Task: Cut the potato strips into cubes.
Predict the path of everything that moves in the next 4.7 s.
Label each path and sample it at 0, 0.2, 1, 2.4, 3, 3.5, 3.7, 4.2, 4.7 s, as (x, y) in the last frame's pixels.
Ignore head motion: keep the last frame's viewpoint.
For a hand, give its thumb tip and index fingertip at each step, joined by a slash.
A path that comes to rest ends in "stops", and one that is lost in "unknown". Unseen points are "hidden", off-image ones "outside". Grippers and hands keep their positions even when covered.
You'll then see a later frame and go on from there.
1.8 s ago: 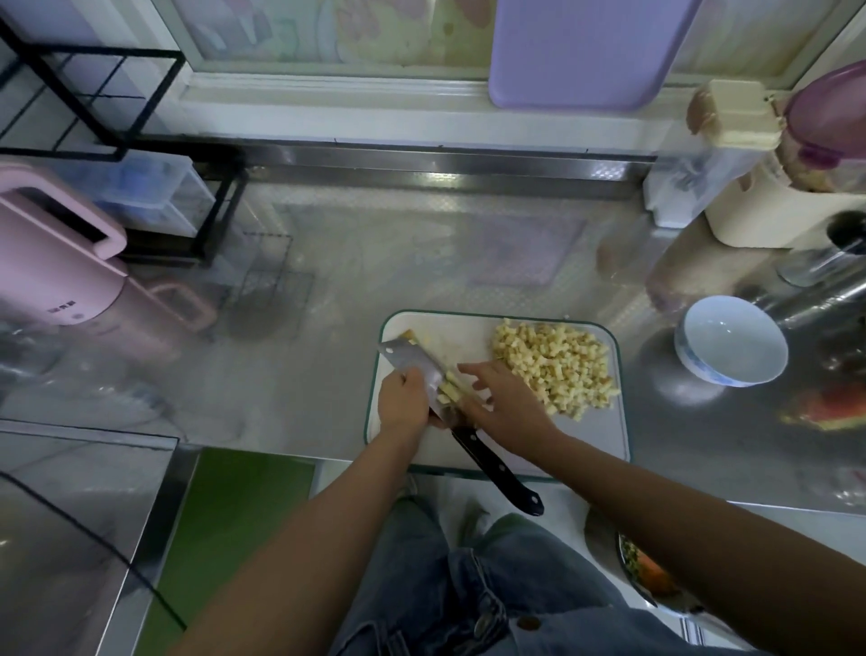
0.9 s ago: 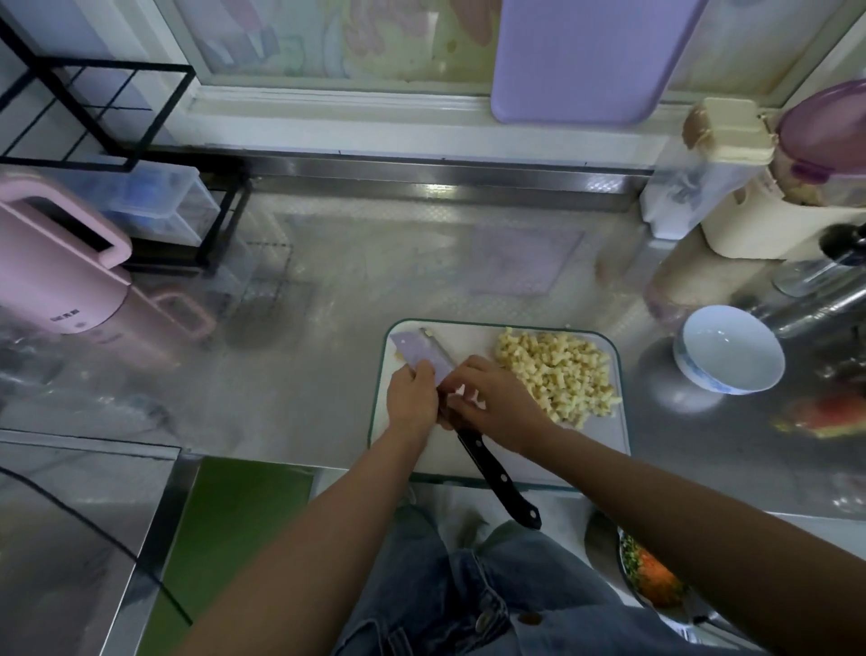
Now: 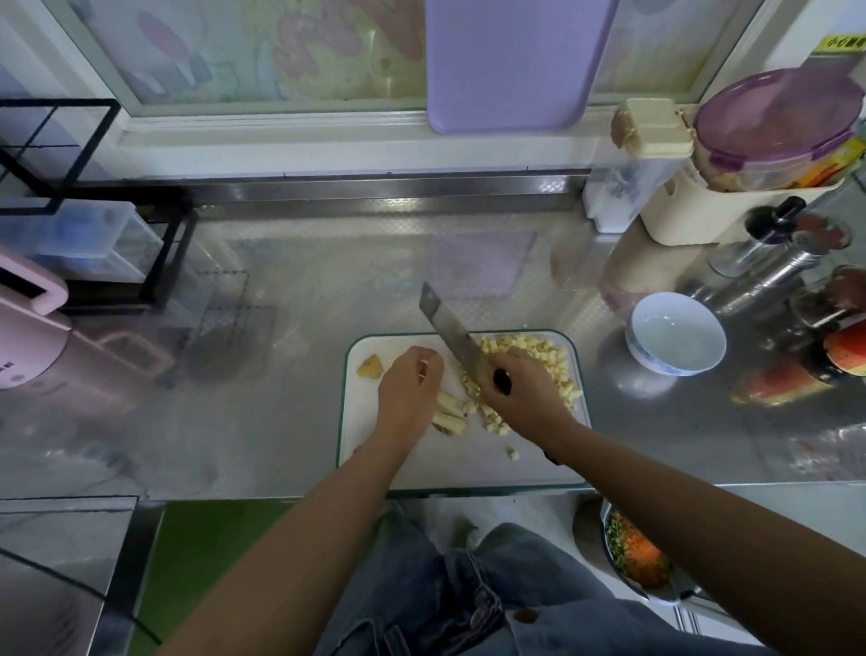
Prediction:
cleaver with black handle: (476, 365) (487, 360) (473, 386) (455, 394) (454, 400) (453, 389) (454, 398) (448, 401) (452, 405)
bunch of potato strips: (449, 414) (451, 416) (427, 404) (433, 402) (431, 405) (430, 406) stops
left hand: (437, 357)/(440, 361) (445, 429)/(455, 390) (410, 391)/(416, 386) (436, 413)/(430, 387) (434, 414)/(432, 391) (433, 412)/(426, 382) (429, 415)/(421, 392) (425, 413)/(426, 398) (423, 415)/(419, 401)
right hand: (484, 382)/(487, 379) (497, 375)/(507, 384) (485, 400)/(496, 406) (470, 408)/(470, 407) (472, 414)/(473, 415) (463, 403)/(467, 406) (465, 408)/(470, 413) (461, 416)/(464, 415) (462, 416)/(468, 419)

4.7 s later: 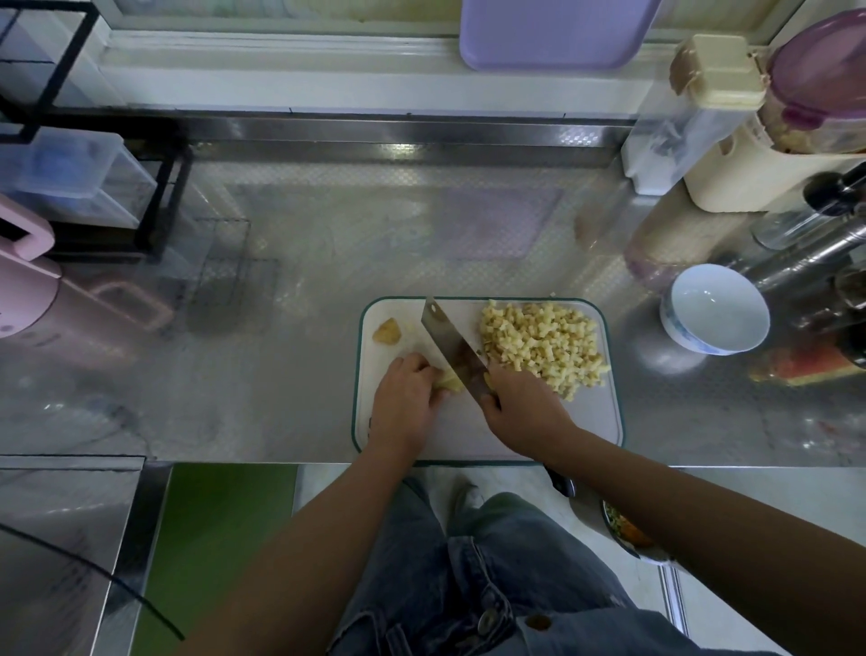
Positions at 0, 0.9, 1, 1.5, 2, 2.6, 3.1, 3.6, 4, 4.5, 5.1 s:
cleaver with black handle: (476, 377) (482, 365) (479, 374) (471, 380) (473, 387) (474, 384) (470, 396) (488, 384) (490, 416) (496, 390) (483, 362)
left hand: (443, 386)/(439, 370) (446, 381)/(449, 361) (447, 384)/(440, 355) (438, 381)/(441, 372) (437, 378)/(436, 371) (438, 376)/(438, 369) (428, 378)/(433, 378) (435, 382)/(431, 373) (407, 389)/(409, 376) (405, 388)/(405, 372) (387, 342)/(382, 317)
right hand: (487, 389)/(493, 392) (495, 382)/(501, 389) (491, 388)/(498, 395) (486, 402)/(491, 404) (486, 403)/(493, 405) (484, 401)/(489, 399) (481, 413)/(488, 413) (500, 397)/(506, 399) (501, 435)/(507, 433) (503, 407)/(509, 410) (493, 378)/(496, 373)

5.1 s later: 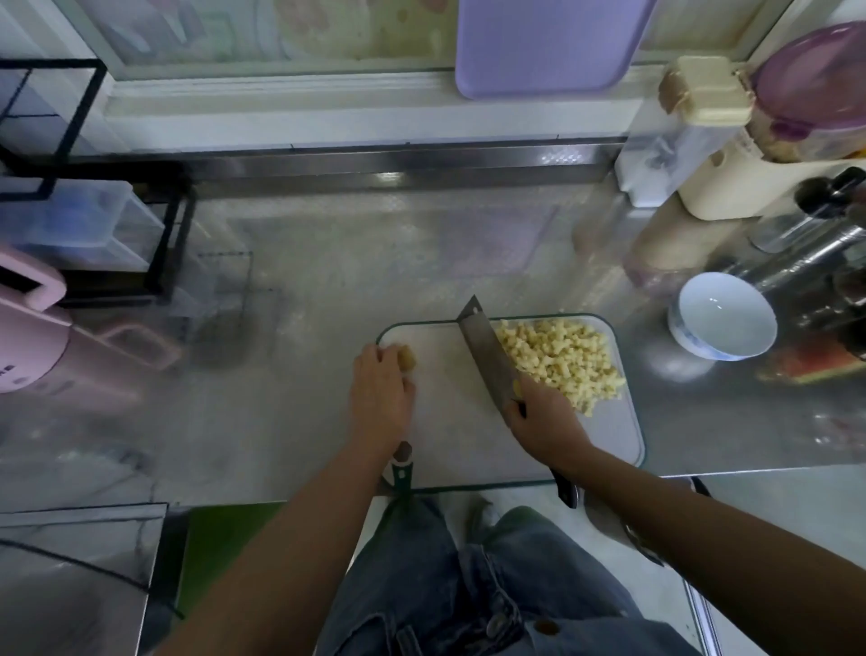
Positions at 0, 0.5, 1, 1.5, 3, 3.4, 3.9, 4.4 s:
cleaver with black handle: (501, 383) (506, 386) (489, 412) (479, 406) (468, 398) (462, 397) (486, 371) (511, 377)
small potato chunk: (405, 357) (446, 391) (449, 402) (451, 401) (446, 402) (446, 404) (453, 396) (458, 398)
left hand: (404, 370)/(397, 344) (442, 400)/(451, 382) (445, 400)/(444, 397) (444, 397)/(442, 395) (443, 400)/(445, 400) (441, 398)/(445, 400) (447, 398)/(443, 393) (451, 398)/(463, 372)
right hand: (512, 399)/(514, 394) (520, 404)/(525, 403) (504, 424)/(508, 421) (495, 421)/(498, 421) (481, 410)/(484, 412) (472, 408)/(476, 407) (491, 379)/(497, 378) (516, 386)/(521, 387)

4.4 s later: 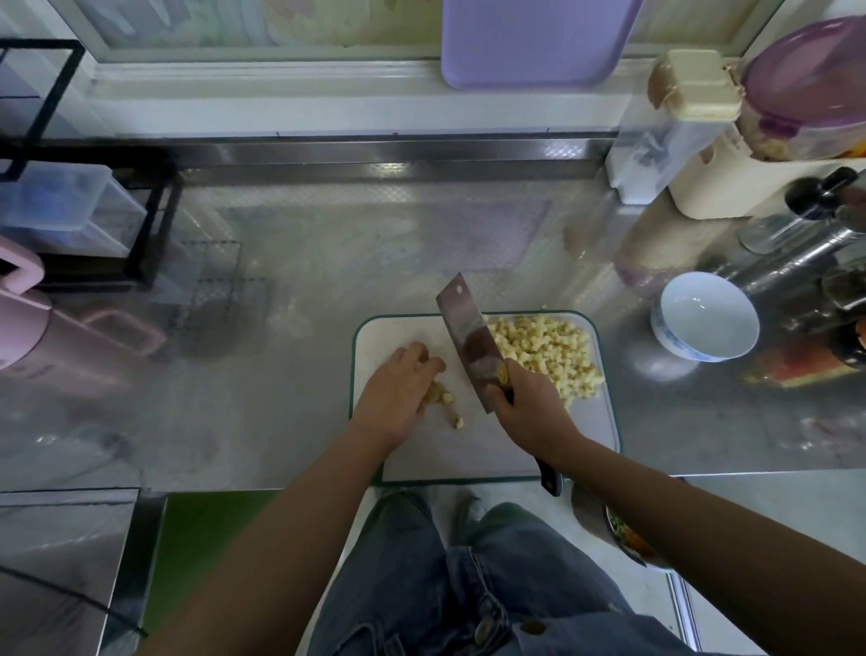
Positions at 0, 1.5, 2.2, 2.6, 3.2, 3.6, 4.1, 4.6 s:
cleaver with black handle: (487, 372) (479, 387) (470, 400) (454, 397) (442, 391) (442, 392) (431, 386) (428, 392)
small potato chunk: (434, 392) (432, 374) (404, 403) (421, 394) (422, 394) (420, 396) (419, 398) hidden
left hand: (426, 392)/(440, 366) (430, 367)/(435, 354) (405, 411)/(401, 389) (425, 397)/(417, 384) (418, 396)/(422, 393) (407, 395)/(412, 392) (406, 393)/(414, 394) (403, 394)/(409, 405)
right hand: (491, 381)/(497, 383) (484, 398)/(488, 402) (481, 415)/(486, 418) (464, 406)/(472, 412) (457, 403)/(460, 404) (453, 403)/(459, 404) (442, 396)/(449, 394) (441, 404)/(446, 404)

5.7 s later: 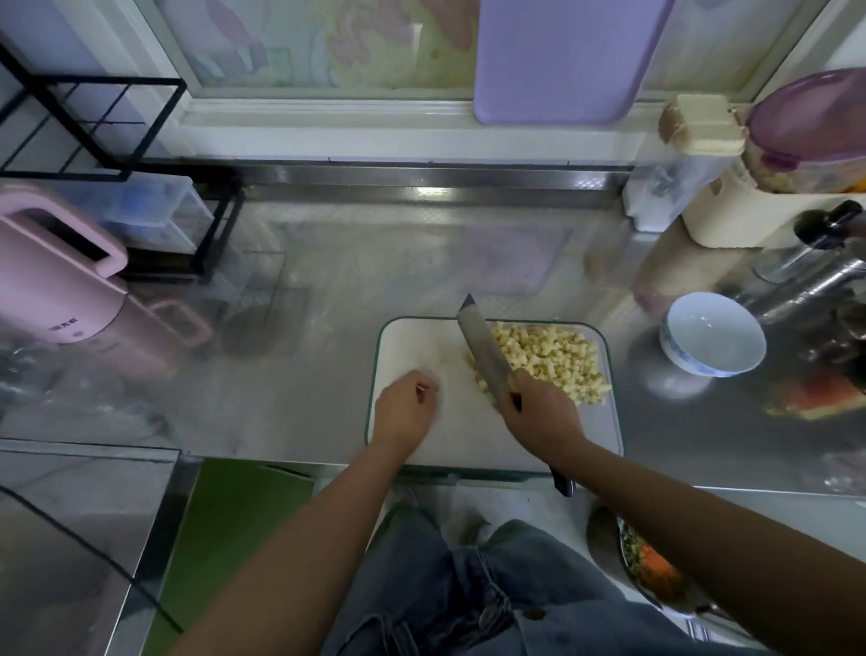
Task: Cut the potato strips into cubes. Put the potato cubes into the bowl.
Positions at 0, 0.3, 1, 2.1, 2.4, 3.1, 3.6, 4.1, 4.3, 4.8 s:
cleaver with black handle: (501, 380) (478, 374) (468, 392) (475, 411) (423, 381) (418, 380) (418, 380) (418, 380) (418, 380) (406, 393)
white and blue bowl: (713, 335) (713, 335) (713, 335) (713, 335) (713, 335) (713, 335) (688, 327) (515, 323) (463, 340) (354, 353)
left hand: (429, 387)/(433, 389) (470, 361)/(478, 370) (449, 367)/(471, 373) (455, 372)/(454, 380) (406, 360)/(401, 350) (495, 344)/(495, 329) (533, 327)/(533, 324) (478, 319)/(466, 299) (426, 342)/(426, 329) (325, 374)/(316, 365)
right hand: (505, 390)/(513, 392) (498, 407)/(491, 390) (482, 390)/(471, 355) (503, 360)/(514, 335) (488, 404)/(482, 373) (619, 340)/(596, 358) (670, 359)/(669, 354) (552, 343)/(543, 347) (501, 351)/(495, 354) (394, 437)/(418, 395)

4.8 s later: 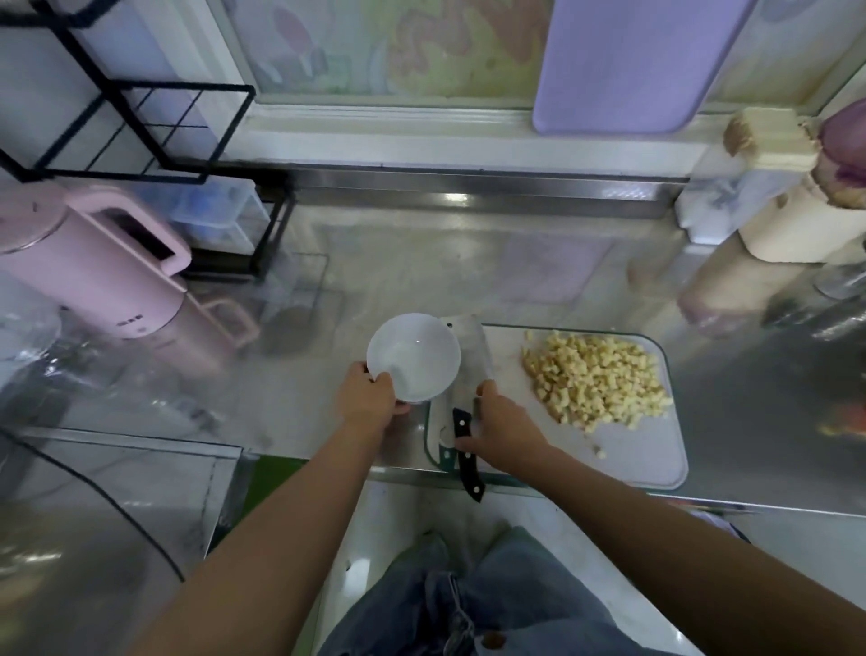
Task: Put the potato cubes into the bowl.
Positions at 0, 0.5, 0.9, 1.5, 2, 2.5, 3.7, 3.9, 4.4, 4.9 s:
cleaver with black handle: (470, 399) (486, 372) (518, 379) (719, 364) (705, 370) (666, 371) (603, 388) (577, 387) (542, 365) (543, 355)
pile of potato cubes: (594, 379) (594, 379) (594, 379) (594, 379) (594, 379) (612, 378) (572, 358) (547, 355) (514, 336) (517, 319)
white and blue bowl: (413, 357) (416, 360) (460, 360) (459, 363) (459, 363) (459, 363) (468, 362) (469, 363) (508, 382) (508, 382)
left hand: (386, 377)/(375, 368) (391, 382)/(379, 367) (426, 378)/(419, 371) (569, 361)/(571, 341) (551, 348)/(534, 327) (583, 352)/(567, 330) (436, 361)/(413, 337) (434, 379)/(427, 365) (480, 358)/(487, 343) (511, 380)/(519, 364)
right hand: (454, 443)/(476, 402) (483, 409)/(496, 367) (527, 391)/(532, 396) (727, 373)/(735, 397) (708, 369)/(720, 380) (664, 385)/(675, 400) (611, 389)/(621, 409) (584, 386)/(591, 406) (545, 370)/(547, 390) (551, 359)/(548, 378)

